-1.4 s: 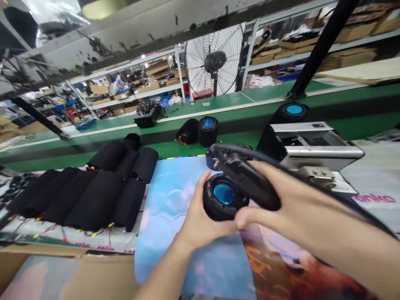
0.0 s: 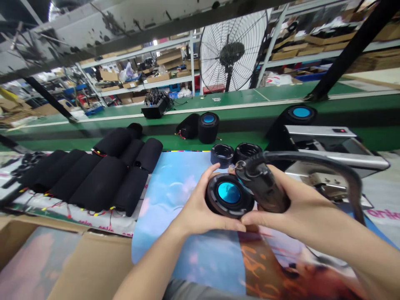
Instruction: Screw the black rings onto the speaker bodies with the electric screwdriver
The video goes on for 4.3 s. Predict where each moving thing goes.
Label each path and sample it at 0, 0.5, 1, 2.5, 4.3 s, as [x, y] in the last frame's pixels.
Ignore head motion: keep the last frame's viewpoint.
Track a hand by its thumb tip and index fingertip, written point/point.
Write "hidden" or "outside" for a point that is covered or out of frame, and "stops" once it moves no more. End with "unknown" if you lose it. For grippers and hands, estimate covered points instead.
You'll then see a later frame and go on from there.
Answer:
black electric screwdriver: [264, 185] [258, 189] [261, 186] [257, 191] hidden
black speaker body with blue center: [229, 197] [228, 198] [230, 198] [229, 202] [303, 212]
black plastic ring: [229, 194] [229, 196] [230, 196] [229, 200] [306, 212]
left hand: [252, 236]/[220, 164] [252, 249]/[225, 169] [253, 227]/[223, 175] [262, 243]/[227, 179] [348, 251]/[296, 188]
right hand: [242, 210]/[242, 182] [240, 210]/[234, 181] [244, 212]/[239, 185] [246, 214]/[245, 191] unknown

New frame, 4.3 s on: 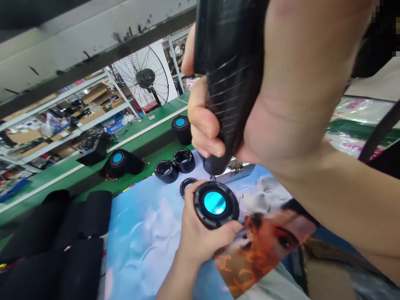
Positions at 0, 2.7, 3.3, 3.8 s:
black electric screwdriver: hidden [320, 39] [240, 113] [255, 103]
black speaker body with blue center: [214, 206] [213, 203] [219, 193] [219, 192]
black plastic ring: [216, 204] [214, 201] [220, 192] [220, 191]
left hand: [241, 222]/[207, 185] [238, 222]/[202, 183] [242, 206]/[207, 176] [242, 207]/[207, 175]

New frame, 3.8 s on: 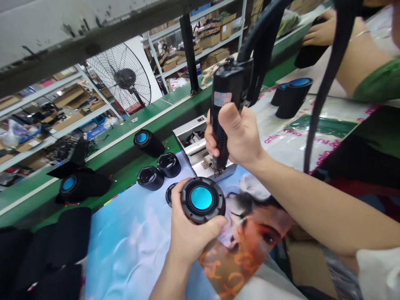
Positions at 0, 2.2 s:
black electric screwdriver: [226, 108] [247, 61]

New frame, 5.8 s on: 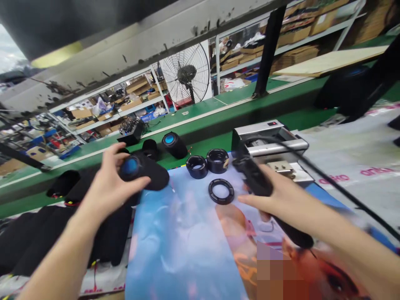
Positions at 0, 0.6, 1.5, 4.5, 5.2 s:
black electric screwdriver: [269, 193] [259, 196] [242, 200] outside outside
black speaker body with blue center: [143, 171] [177, 223] [194, 222] [234, 208] [279, 192]
black plastic ring: [221, 191] [219, 197] [215, 212] [230, 210] [258, 201]
left hand: [145, 177]/[124, 145] [201, 251]/[177, 184] [245, 251]/[211, 189] [257, 232]/[223, 187] [290, 229]/[249, 182]

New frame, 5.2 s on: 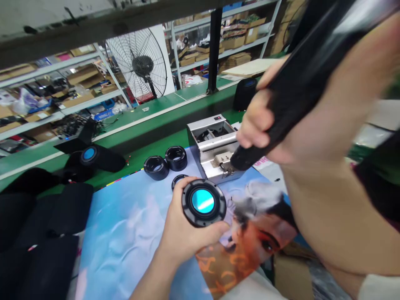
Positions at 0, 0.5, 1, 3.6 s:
black speaker body with blue center: [203, 203] [204, 202] [201, 202] [198, 197]
left hand: [229, 223]/[198, 181] [231, 226]/[197, 183] [232, 225]/[197, 181] [233, 231]/[196, 181]

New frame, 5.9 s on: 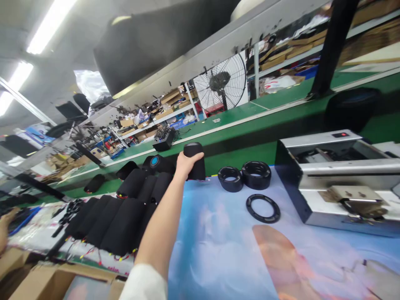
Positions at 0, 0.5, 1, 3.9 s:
black electric screwdriver: hidden hidden [389, 235] [296, 228]
black speaker body with blue center: [159, 164] [163, 165] [200, 185] [255, 240]
black plastic ring: [262, 208] [262, 208] [262, 208] [261, 236]
black fabric-covered speaker body with wires: [195, 161] [218, 147] stops
left hand: [200, 152]/[194, 152] [165, 151]/[160, 149] [203, 194]/[193, 160] [289, 298]/[246, 206]

